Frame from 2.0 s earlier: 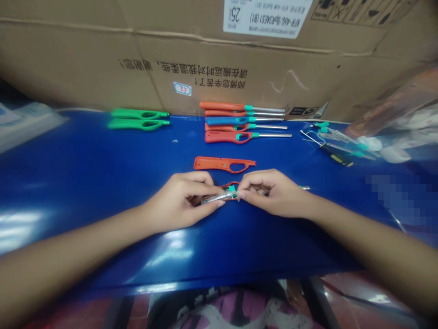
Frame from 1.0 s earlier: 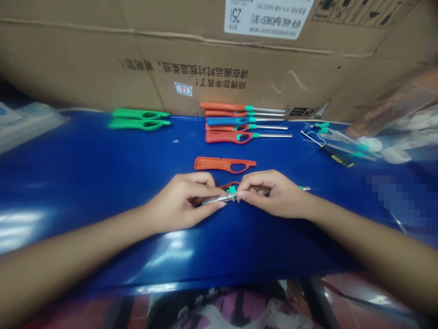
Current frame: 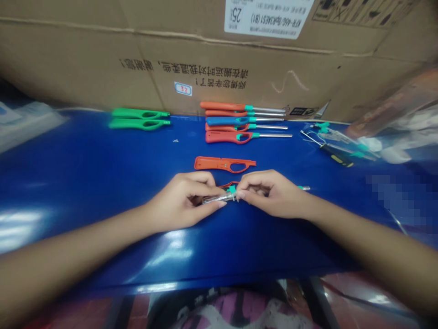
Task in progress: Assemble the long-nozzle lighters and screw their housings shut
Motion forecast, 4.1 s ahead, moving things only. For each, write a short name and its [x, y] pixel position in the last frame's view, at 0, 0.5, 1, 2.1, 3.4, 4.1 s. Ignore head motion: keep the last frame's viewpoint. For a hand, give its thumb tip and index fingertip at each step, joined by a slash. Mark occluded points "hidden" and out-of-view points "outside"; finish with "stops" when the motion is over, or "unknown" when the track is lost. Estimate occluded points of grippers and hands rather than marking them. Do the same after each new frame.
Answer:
left hand: [222, 203]/[232, 196] [224, 201]/[230, 195] [223, 202]/[230, 196] [223, 201]/[230, 194] [212, 205]/[214, 196] [208, 198]/[215, 197]
right hand: [236, 195]/[242, 202] [238, 193]/[243, 197] [236, 194]/[241, 199] [238, 192]/[240, 196] [240, 187]/[237, 187] [242, 197]/[229, 195]

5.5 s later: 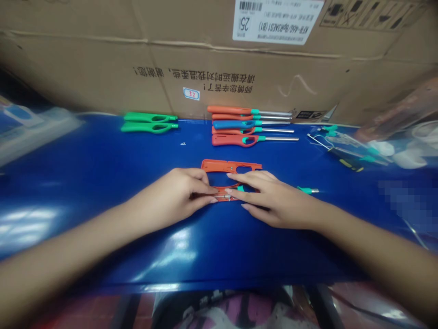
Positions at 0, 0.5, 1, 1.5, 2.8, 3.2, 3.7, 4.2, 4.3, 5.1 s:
orange long-nozzle lighter: [236, 195] [236, 194] [236, 195] [237, 194] [237, 193] [237, 192] [236, 193] [238, 190] [238, 189] [242, 188]
left hand: [217, 199]/[225, 198] [218, 198]/[226, 197] [219, 197]/[227, 196] [216, 198]/[222, 194] [223, 196]/[229, 191] [222, 194]/[229, 191] [220, 195]/[226, 194] [217, 195]/[227, 191] [217, 195]/[225, 189] [219, 198]/[239, 194]
right hand: [247, 207]/[226, 195] [248, 205]/[229, 192] [248, 206]/[227, 193] [247, 200]/[228, 188] [246, 198]/[230, 189] [248, 199]/[230, 189] [249, 204]/[230, 197] [254, 192]/[240, 185] [257, 191]/[246, 187] [253, 192]/[246, 194]

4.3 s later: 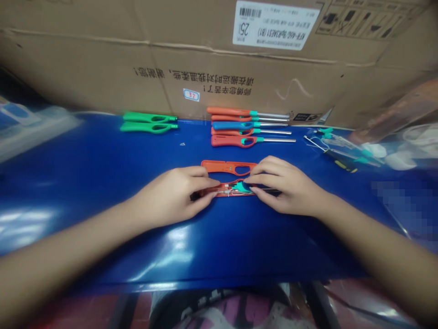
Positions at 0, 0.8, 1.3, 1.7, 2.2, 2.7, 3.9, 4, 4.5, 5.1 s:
orange housing half: [229, 166] [229, 166] [229, 166] [229, 166] [229, 166] [236, 167] [231, 187] [231, 187] [231, 188] [231, 184]
left hand: [216, 195]/[225, 188] [218, 197]/[238, 194] [218, 197]/[240, 192] [216, 197]/[241, 193] [215, 197]/[241, 195] [220, 195]/[236, 188] [214, 195]/[226, 185] stops
right hand: [255, 190]/[245, 187] [252, 191]/[245, 193] [256, 190]/[248, 191] [254, 189]/[256, 193] [256, 191]/[253, 195] [259, 174]/[258, 174] [247, 195]/[242, 183] [247, 195]/[242, 183] [247, 196]/[241, 184] [251, 191]/[247, 182]

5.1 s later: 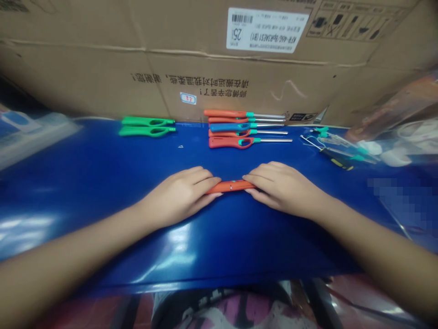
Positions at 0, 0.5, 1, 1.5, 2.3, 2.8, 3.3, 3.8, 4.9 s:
orange long-nozzle lighter: [235, 186] [236, 177] [235, 181] [232, 195] [237, 185] [227, 164] [232, 185] [236, 182] [240, 183]
orange housing half: [229, 185] [231, 175] [229, 181] [226, 195] [230, 186] [220, 165] [225, 187] [228, 182] [231, 183]
black and yellow screwdriver: [332, 156] [332, 156] [332, 156] [332, 156] [332, 156] [332, 156] [332, 156] [332, 156] [343, 141]
left hand: [219, 195]/[221, 185] [215, 187]/[219, 178] [219, 178]/[217, 190] [228, 207]/[238, 194] [220, 197]/[228, 184] [208, 175]/[213, 164] [221, 198]/[225, 192] [222, 194]/[228, 179] [214, 191]/[217, 183]
right hand: [248, 191]/[245, 183] [251, 181]/[250, 175] [250, 187]/[244, 173] [245, 200]/[235, 192] [254, 183]/[249, 181] [276, 156]/[275, 157] [257, 181]/[252, 178] [256, 182]/[257, 179] [334, 145]/[347, 149]

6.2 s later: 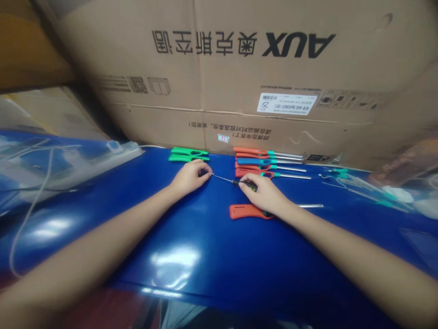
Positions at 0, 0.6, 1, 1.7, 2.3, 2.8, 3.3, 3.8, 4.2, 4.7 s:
black and yellow screwdriver: [240, 184] [242, 181] [242, 180] [242, 179] [244, 177] [276, 175] [281, 190] [287, 187] [295, 197] [299, 195]
tiny metal screw: [213, 175] [213, 174] [212, 173] [212, 173] [215, 173] [236, 164] [239, 188] [244, 202] [252, 216] [258, 223]
left hand: [210, 174]/[211, 174] [210, 174]/[211, 175] [209, 174]/[211, 174] [209, 174]/[210, 174] [209, 174]/[211, 174] [224, 181]/[226, 175] [241, 196]/[241, 191] [246, 206]/[248, 206] [252, 223]/[254, 224] [257, 235]/[257, 231]
right hand: [241, 184]/[240, 187] [242, 180]/[240, 181] [241, 180]/[239, 181] [242, 179]/[240, 180] [243, 176]/[242, 177] [281, 173]/[278, 176] [284, 183]/[279, 189] [289, 180]/[288, 180] [289, 196]/[291, 193] [287, 208]/[298, 168]

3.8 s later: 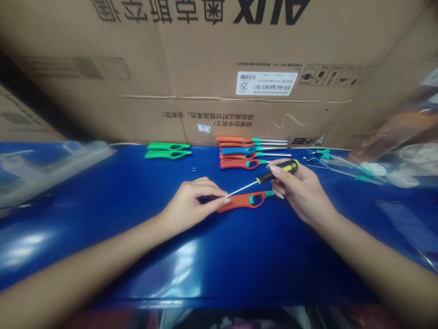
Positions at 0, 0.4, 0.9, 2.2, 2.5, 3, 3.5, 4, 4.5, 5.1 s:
orange long-nozzle lighter: [246, 200] [243, 200] [242, 201] [264, 209] [263, 211] [262, 210] [263, 211] [266, 210] [265, 210] [262, 211]
orange housing half: [241, 200] [238, 200] [238, 200] [259, 211] stops
black and yellow screwdriver: [268, 176] [274, 189] [274, 187] [281, 187] [276, 190] [274, 184] [279, 181] [290, 194] [285, 192] [291, 200]
tiny metal screw: [227, 196] [235, 211] [241, 217] hidden hidden hidden hidden hidden hidden hidden
left hand: [230, 201]/[231, 200] [237, 216]/[239, 217] [243, 228]/[243, 225] [262, 230]/[263, 211] [261, 228]/[259, 220] [258, 224]/[265, 215] [259, 224]/[266, 212] [258, 226]/[266, 212] [258, 227]/[266, 213] [257, 226]/[262, 218]
right hand: [272, 168]/[271, 167] [270, 186]/[273, 182] [269, 199]/[278, 155] [269, 203]/[289, 164] [266, 205]/[281, 168] [266, 199]/[273, 163] [269, 193]/[275, 156] [283, 192]/[279, 176] [291, 191]/[273, 168] [272, 202]/[269, 182]

